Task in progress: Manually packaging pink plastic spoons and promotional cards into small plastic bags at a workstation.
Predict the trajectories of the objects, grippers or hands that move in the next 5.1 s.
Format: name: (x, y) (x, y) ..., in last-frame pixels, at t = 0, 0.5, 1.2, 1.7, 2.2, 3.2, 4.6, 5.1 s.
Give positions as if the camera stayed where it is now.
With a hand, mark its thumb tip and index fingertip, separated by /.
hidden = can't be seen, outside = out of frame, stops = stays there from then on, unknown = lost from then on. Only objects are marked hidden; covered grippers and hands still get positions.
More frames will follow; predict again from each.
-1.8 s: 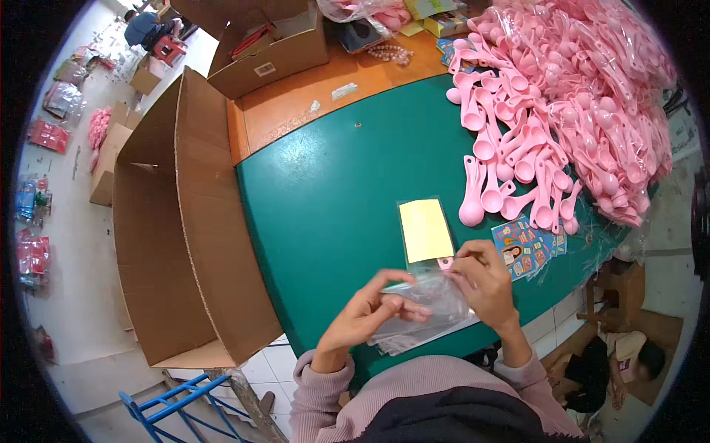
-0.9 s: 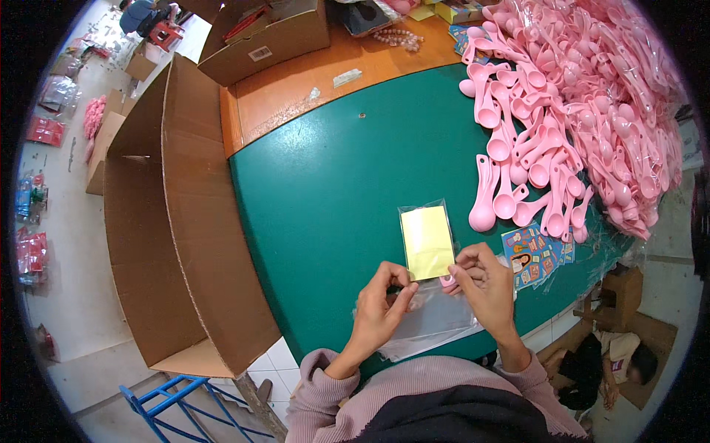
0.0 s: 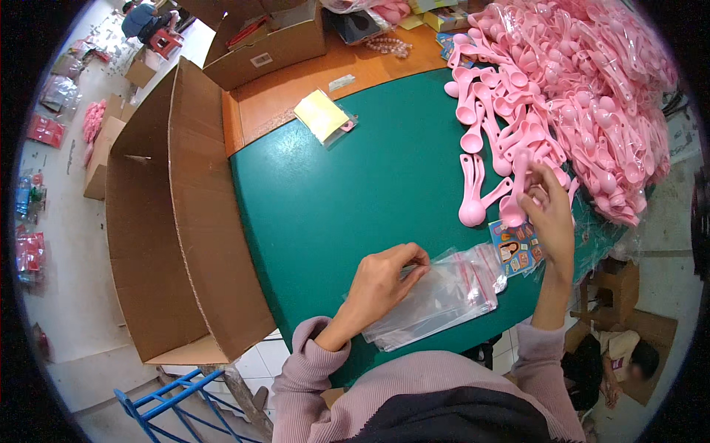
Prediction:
pink plastic spoon: (517, 190) (481, 249) (447, 272) (402, 292) (408, 293) (429, 303) hidden (413, 248)
clear plastic bag: (433, 290) (425, 289) (425, 289) (427, 266) (423, 277) (430, 291) (401, 208) (398, 222)
blue promotional card with yellow back: (511, 247) hidden hidden (509, 243) (487, 254) (442, 288) (399, 190) (396, 212)
left hand: (423, 272)/(420, 259) (427, 275)/(420, 245) (423, 274)/(430, 266) (412, 248)/(431, 250) (429, 261)/(437, 261) (439, 285)/(422, 224) (389, 266)/(382, 226) (389, 261)/(385, 228)
right hand: (518, 194)/(522, 170) (499, 241)/(516, 208) (472, 244)/(470, 234) (515, 250)/(530, 233) (508, 247)/(505, 221) (449, 292)/(452, 277) (400, 268)/(405, 254) (442, 310)/(443, 300)

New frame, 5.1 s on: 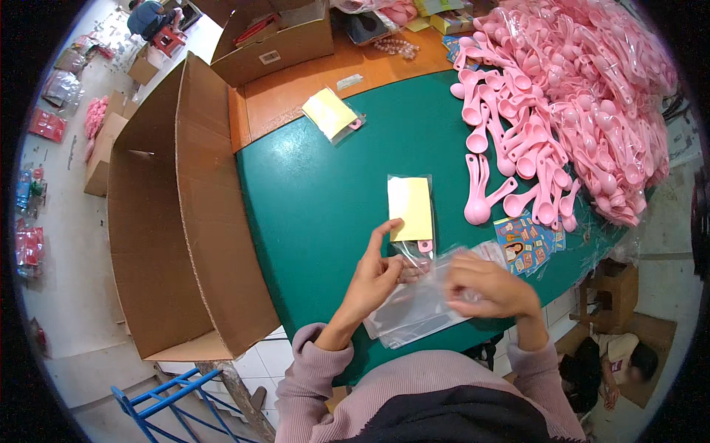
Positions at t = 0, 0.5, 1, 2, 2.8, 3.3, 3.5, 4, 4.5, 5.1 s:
pink plastic spoon: (425, 245) (438, 238) (444, 250) (375, 177) stops
clear plastic bag: (412, 218) (420, 216) (422, 217) (360, 151) stops
blue promotional card with yellow back: (409, 208) (416, 203) (421, 215) (357, 145) stops
pink plastic spoon: (484, 176) (484, 176) (484, 176) (488, 173) (499, 260) (485, 245) (486, 243) (471, 244) (435, 275) (409, 292)
left hand: (400, 257)/(398, 224) (405, 272)/(423, 272) (419, 263)/(414, 260) (396, 217)/(388, 187) (426, 266)/(421, 260) (419, 276)/(419, 263) (426, 268)/(418, 245) (434, 257)/(434, 235) (433, 261)/(445, 272) (430, 250)/(446, 255)
right hand: (453, 307)/(454, 297) (454, 274)/(455, 248) (450, 260)/(455, 252) (487, 171)/(494, 149) (511, 245)/(510, 238) (497, 236)/(502, 222) (508, 228)/(514, 213) (499, 234)/(509, 212) (465, 272)/(463, 241) (511, 259)/(518, 235)

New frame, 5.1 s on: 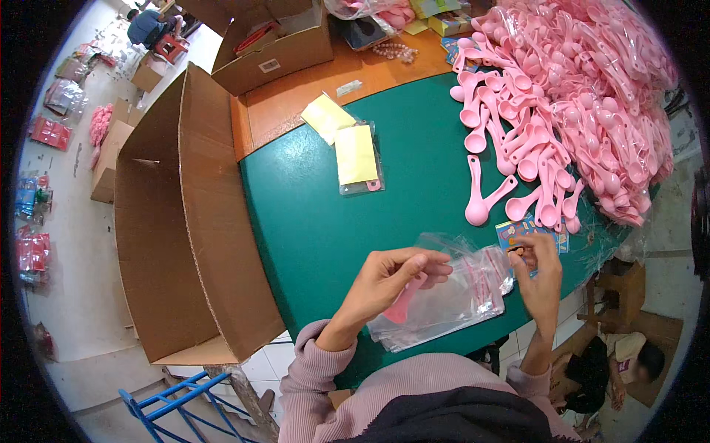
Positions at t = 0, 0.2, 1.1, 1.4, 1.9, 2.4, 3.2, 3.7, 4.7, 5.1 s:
pink plastic spoon: (407, 297) (405, 293) (444, 291) (445, 290) (439, 277) (434, 264) (436, 222) (438, 228) (444, 241) (447, 254)
clear plastic bag: (422, 277) (421, 271) (433, 289) (433, 289) (443, 291) (440, 260) (423, 202) (423, 201) (426, 219) (428, 223)
blue promotional card with yellow back: (515, 239) (519, 248) (490, 277) (490, 275) (466, 277) (438, 253) (421, 186) (420, 189) (424, 207) (429, 219)
left hand: (426, 256)/(444, 260) (422, 246)/(441, 249) (454, 271)/(459, 271) (453, 275)/(461, 270) (454, 283)/(464, 257) (409, 275)/(416, 222) (407, 259)/(398, 223) (404, 267)/(384, 211) (407, 252)/(427, 254) (418, 268)/(417, 258)
right hand: (510, 261)/(517, 237) (529, 263)/(537, 246) (507, 269)/(492, 253) (510, 269)/(489, 251) (467, 280)/(465, 260) (477, 261)/(482, 248) (433, 273)/(427, 248) (412, 261)/(416, 250) (479, 273)/(484, 243) (455, 265)/(457, 255)

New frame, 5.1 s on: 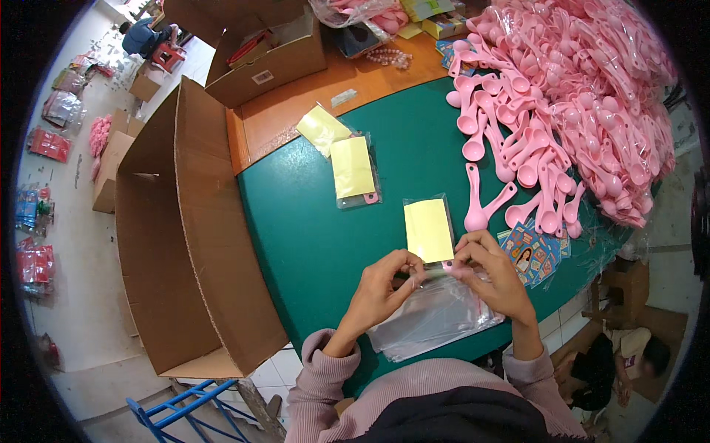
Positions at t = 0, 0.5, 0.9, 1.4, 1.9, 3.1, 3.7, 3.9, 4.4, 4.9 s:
pink plastic spoon: (447, 265) (448, 264) (450, 262) (347, 200) stops
clear plastic bag: (428, 234) (428, 232) (430, 231) (330, 176) stops
blue promotional card with yellow back: (428, 230) (427, 230) (429, 227) (328, 171) stops
pink plastic spoon: (475, 199) (475, 199) (475, 199) (475, 199) (478, 208) (474, 265) (412, 306) (403, 302) (412, 306) (446, 311)
clear plastic bag: hidden hidden hidden hidden (441, 302) (424, 296) (426, 300) (419, 282) (426, 297) (449, 301)
blue promotional card with yellow back: (526, 253) (526, 253) (526, 253) (526, 253) (526, 253) (526, 253) (526, 253) (523, 248) (502, 259) (475, 291)
left hand: (419, 278)/(418, 268) (414, 260)/(409, 257) (423, 259)/(424, 245) (405, 256)/(395, 234) (434, 280)/(432, 263) (435, 280)/(436, 254) (435, 270)/(448, 274) (425, 259)/(442, 261) (442, 266)/(453, 270) (469, 292)/(472, 247)
right hand: (455, 275)/(457, 266) (455, 256)/(463, 250) (457, 255)/(451, 230) (615, 292)/(614, 284) (466, 174)/(474, 156) (505, 245)/(515, 228) (474, 304)/(467, 268) (528, 263)/(540, 240) (524, 260)/(531, 237) (477, 298)/(482, 275)

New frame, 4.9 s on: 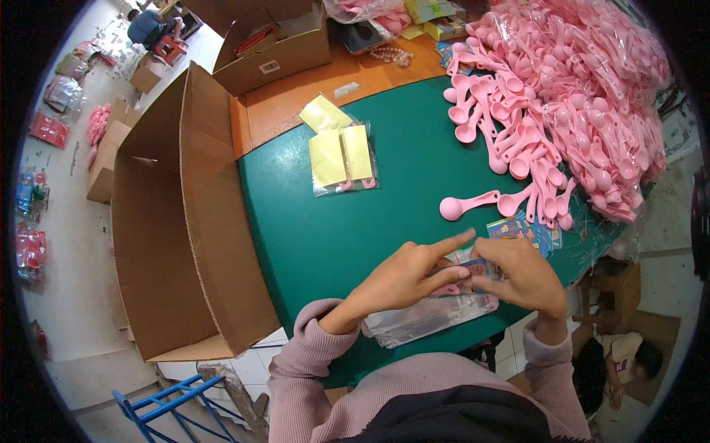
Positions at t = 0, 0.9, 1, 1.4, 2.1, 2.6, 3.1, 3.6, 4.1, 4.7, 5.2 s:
pink plastic spoon: (444, 290) (436, 223) (422, 214) (424, 218) (422, 231) (422, 232) (425, 231) (432, 236) (433, 231) (431, 232) (347, 130)
clear plastic bag: (446, 282) (417, 205) (405, 201) (406, 202) (406, 211) (405, 210) (409, 212) (415, 210) (408, 204) (407, 206) (322, 124)
blue promotional card with yellow back: (472, 270) (411, 190) (400, 184) (402, 189) (403, 198) (403, 200) (406, 199) (413, 203) (407, 201) (405, 203) (317, 122)
left hand: (465, 273)/(467, 231) (399, 248)/(385, 216) (397, 252)/(384, 222) (393, 257)/(384, 223) (391, 251)/(385, 219) (392, 257)/(385, 224) (395, 256)/(392, 226) (398, 258)/(408, 248) (405, 253)/(402, 245) (408, 247)/(401, 230) (358, 183)/(348, 154)
right hand: (473, 279)/(478, 256) (442, 246)/(444, 224) (430, 262)/(428, 235) (408, 266)/(410, 253) (469, 291)/(476, 281) (404, 275)/(404, 262) (510, 281)/(514, 272) (441, 256)/(439, 235) (435, 234)/(443, 231) (433, 233)/(433, 207) (488, 201)/(476, 184)

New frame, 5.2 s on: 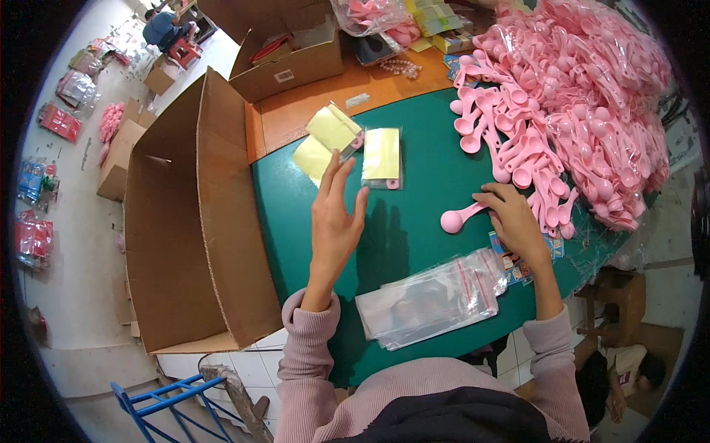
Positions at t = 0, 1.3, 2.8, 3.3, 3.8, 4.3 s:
pink plastic spoon: (468, 213) (492, 245) (411, 277) (411, 275) (435, 273) (446, 270)
clear plastic bag: hidden (425, 280) (419, 265) (420, 261) (427, 277) (458, 259)
blue promotional card with yellow back: (508, 257) (508, 257) (509, 250) (511, 235) (472, 258) (450, 252)
left hand: (366, 190)/(358, 162) (431, 256)/(432, 250) (428, 234)/(441, 240) (429, 230)/(442, 235) (446, 253)/(451, 249) (421, 275)/(421, 220)
right hand: (491, 211)/(480, 194) (527, 237)/(528, 231) (498, 271)/(506, 245) (531, 238)/(534, 215) (486, 248)/(472, 232) (472, 254)/(480, 243)

